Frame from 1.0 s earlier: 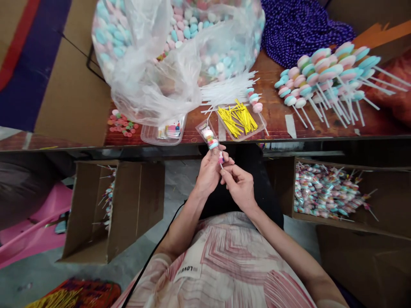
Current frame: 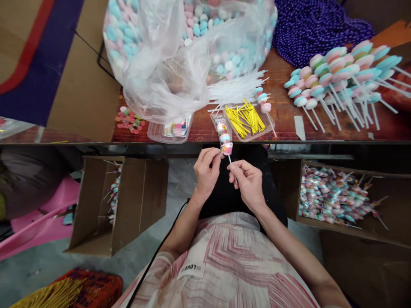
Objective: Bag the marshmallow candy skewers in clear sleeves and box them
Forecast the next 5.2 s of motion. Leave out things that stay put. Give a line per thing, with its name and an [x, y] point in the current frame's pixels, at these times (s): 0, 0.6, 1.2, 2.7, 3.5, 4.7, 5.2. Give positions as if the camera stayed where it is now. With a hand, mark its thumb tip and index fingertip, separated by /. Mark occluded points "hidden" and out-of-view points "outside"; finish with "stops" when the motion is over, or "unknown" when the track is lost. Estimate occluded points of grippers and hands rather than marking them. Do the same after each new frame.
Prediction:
marshmallow candy skewer: [225, 139] [223, 142] [221, 141] [214, 142] [207, 135] [242, 143] [254, 148]
clear printed candy sleeve: [222, 133] [221, 135] [218, 135] [212, 140] [207, 133] [244, 140] [256, 145]
gold twist tie: hidden hidden hidden hidden hidden [227, 153] [240, 162]
left hand: [219, 154]/[223, 154] [218, 156]/[223, 152] [220, 157]/[219, 160] [228, 158]/[232, 155] [211, 148]/[215, 148] [237, 154]/[233, 158] [247, 159]/[241, 163]
right hand: [230, 164]/[228, 170] [229, 165]/[228, 172] [228, 164]/[226, 171] [228, 161]/[228, 173] [247, 121]/[246, 121] [238, 159]/[239, 164] [245, 161]/[245, 161]

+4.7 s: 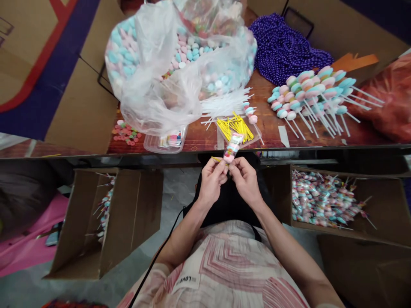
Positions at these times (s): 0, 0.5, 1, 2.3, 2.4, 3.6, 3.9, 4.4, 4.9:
marshmallow candy skewer: [232, 151] [243, 155] [235, 152] [271, 181] [276, 179] hidden hidden hidden hidden
clear printed candy sleeve: [233, 148] [244, 152] [235, 149] [269, 179] [276, 175] hidden hidden hidden hidden
gold twist tie: [218, 160] [231, 168] [234, 170] [279, 195] [280, 202] hidden hidden hidden hidden
clear printed candy sleeve: hidden hidden hidden hidden hidden [175, 136] [221, 157] [226, 164] [227, 168]
left hand: [228, 161]/[225, 165] [237, 165]/[232, 169] [236, 166]/[232, 165] [279, 193]/[278, 200] [283, 197]/[283, 196] [181, 134]/[179, 139] [221, 160]/[217, 164] [234, 167]/[230, 168] [230, 165]/[229, 172]
right hand: [229, 165]/[231, 170] [236, 167]/[235, 168] [238, 169]/[236, 171] [284, 195]/[277, 199] [283, 200]/[275, 201] [237, 176]/[236, 173] [224, 166]/[225, 167] [239, 170]/[240, 174] [241, 170]/[241, 182]

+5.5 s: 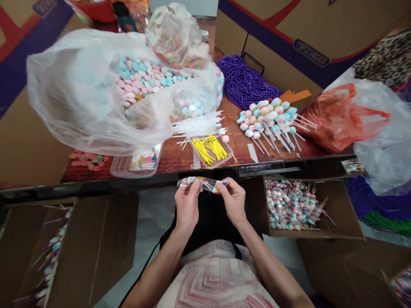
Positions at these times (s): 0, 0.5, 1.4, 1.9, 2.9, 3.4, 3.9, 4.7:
clear printed candy sleeve: [202, 184] [198, 168] [186, 165] [189, 170] [190, 167] [191, 166] [192, 167] [187, 176]
marshmallow candy skewer: hidden hidden [225, 172] [222, 179] [204, 180] [198, 175] [194, 169] [187, 176]
left hand: [201, 179]/[198, 181] [194, 162]/[191, 166] [182, 158]/[182, 163] [186, 162]/[186, 167] [196, 169]/[200, 170] [199, 172]/[205, 173] [202, 179]/[210, 180] [198, 182]/[202, 182]
right hand: [217, 183]/[219, 190] [262, 133]/[261, 136] [247, 185]/[243, 186] [246, 190]/[243, 192] [218, 197]/[217, 206] [211, 194]/[211, 204] [209, 196]/[207, 205] [202, 196]/[202, 205]

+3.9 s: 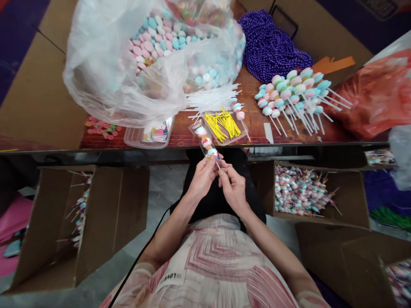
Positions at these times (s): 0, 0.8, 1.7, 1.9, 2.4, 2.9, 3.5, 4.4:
clear printed candy sleeve: [206, 141] [200, 151] [185, 135] [185, 133] [198, 136] [224, 140] [227, 147] [222, 145]
marshmallow candy skewer: [207, 144] [200, 151] [185, 138] [185, 135] [198, 138] [223, 143] [226, 149] [221, 148]
gold twist tie: hidden hidden hidden hidden [221, 142] [216, 160] [218, 167] [220, 168]
left hand: [216, 154]/[223, 157] [211, 157]/[215, 158] [188, 150]/[194, 149] [187, 148]/[186, 154] [195, 148]/[192, 151] [216, 160]/[212, 161] [222, 161]/[218, 165] [221, 161]/[217, 164]
right hand: [221, 172]/[219, 181] [214, 172]/[213, 180] [224, 115]/[220, 117] [225, 116]/[223, 116] [224, 133]/[223, 137] [216, 158]/[219, 163] [219, 164]/[218, 162] [224, 168]/[215, 167]

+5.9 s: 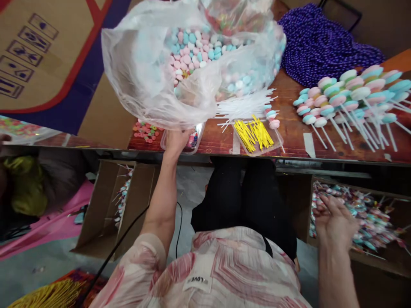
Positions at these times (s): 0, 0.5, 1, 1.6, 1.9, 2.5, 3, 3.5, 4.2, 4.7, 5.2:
clear printed candy sleeve: [191, 140] [205, 146] [237, 166] [243, 164] [243, 161] [258, 146] [231, 139] [225, 141] [231, 152] [228, 153] [224, 154]
marshmallow candy skewer: hidden hidden hidden hidden hidden hidden hidden [268, 150] [249, 163] [247, 164] [244, 166]
left hand: [191, 130]/[188, 127] [205, 140]/[202, 146] [249, 170]/[246, 171] [251, 164]/[248, 169] [246, 154]/[240, 159] [251, 136]/[246, 144] [224, 130]/[222, 137] [218, 132]/[217, 139] [225, 145]/[225, 147] [221, 145]/[221, 148] [232, 151]/[230, 153]
right hand: [322, 194]/[328, 198] [257, 181]/[254, 177] [258, 174]/[257, 178] [266, 169]/[266, 184] [273, 160]/[270, 179] [308, 128]/[297, 148] [342, 113]/[335, 117] [288, 169]/[283, 171] [271, 177]/[266, 182] [266, 179]/[263, 188] [262, 182]/[258, 188]

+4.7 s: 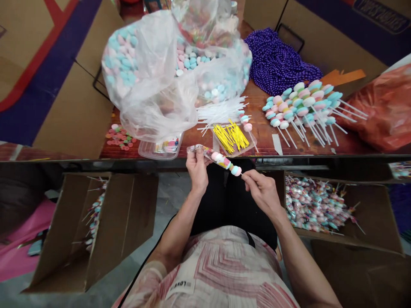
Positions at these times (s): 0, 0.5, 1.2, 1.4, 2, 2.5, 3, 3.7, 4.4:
clear printed candy sleeve: [208, 154] [204, 155] [203, 155] [203, 156] [200, 154] [209, 156] [210, 156] [200, 159] [194, 148]
marshmallow candy skewer: [227, 163] [224, 165] [221, 167] [223, 169] [221, 170] [217, 164] [211, 156] [201, 160] [195, 150]
left hand: [201, 147]/[202, 150] [211, 152]/[210, 154] [212, 156]/[209, 155] [210, 156]/[209, 155] [208, 156]/[209, 155] [220, 164]/[221, 162] [221, 165]/[223, 162] [212, 174]/[219, 165] [199, 161]/[201, 164]
right hand: [244, 176]/[242, 185] [240, 178]/[238, 185] [238, 181]/[238, 188] [240, 180]/[239, 189] [236, 180]/[236, 190] [228, 175]/[228, 184] [227, 185]/[226, 192] [213, 175]/[214, 189] [227, 133]/[227, 133]

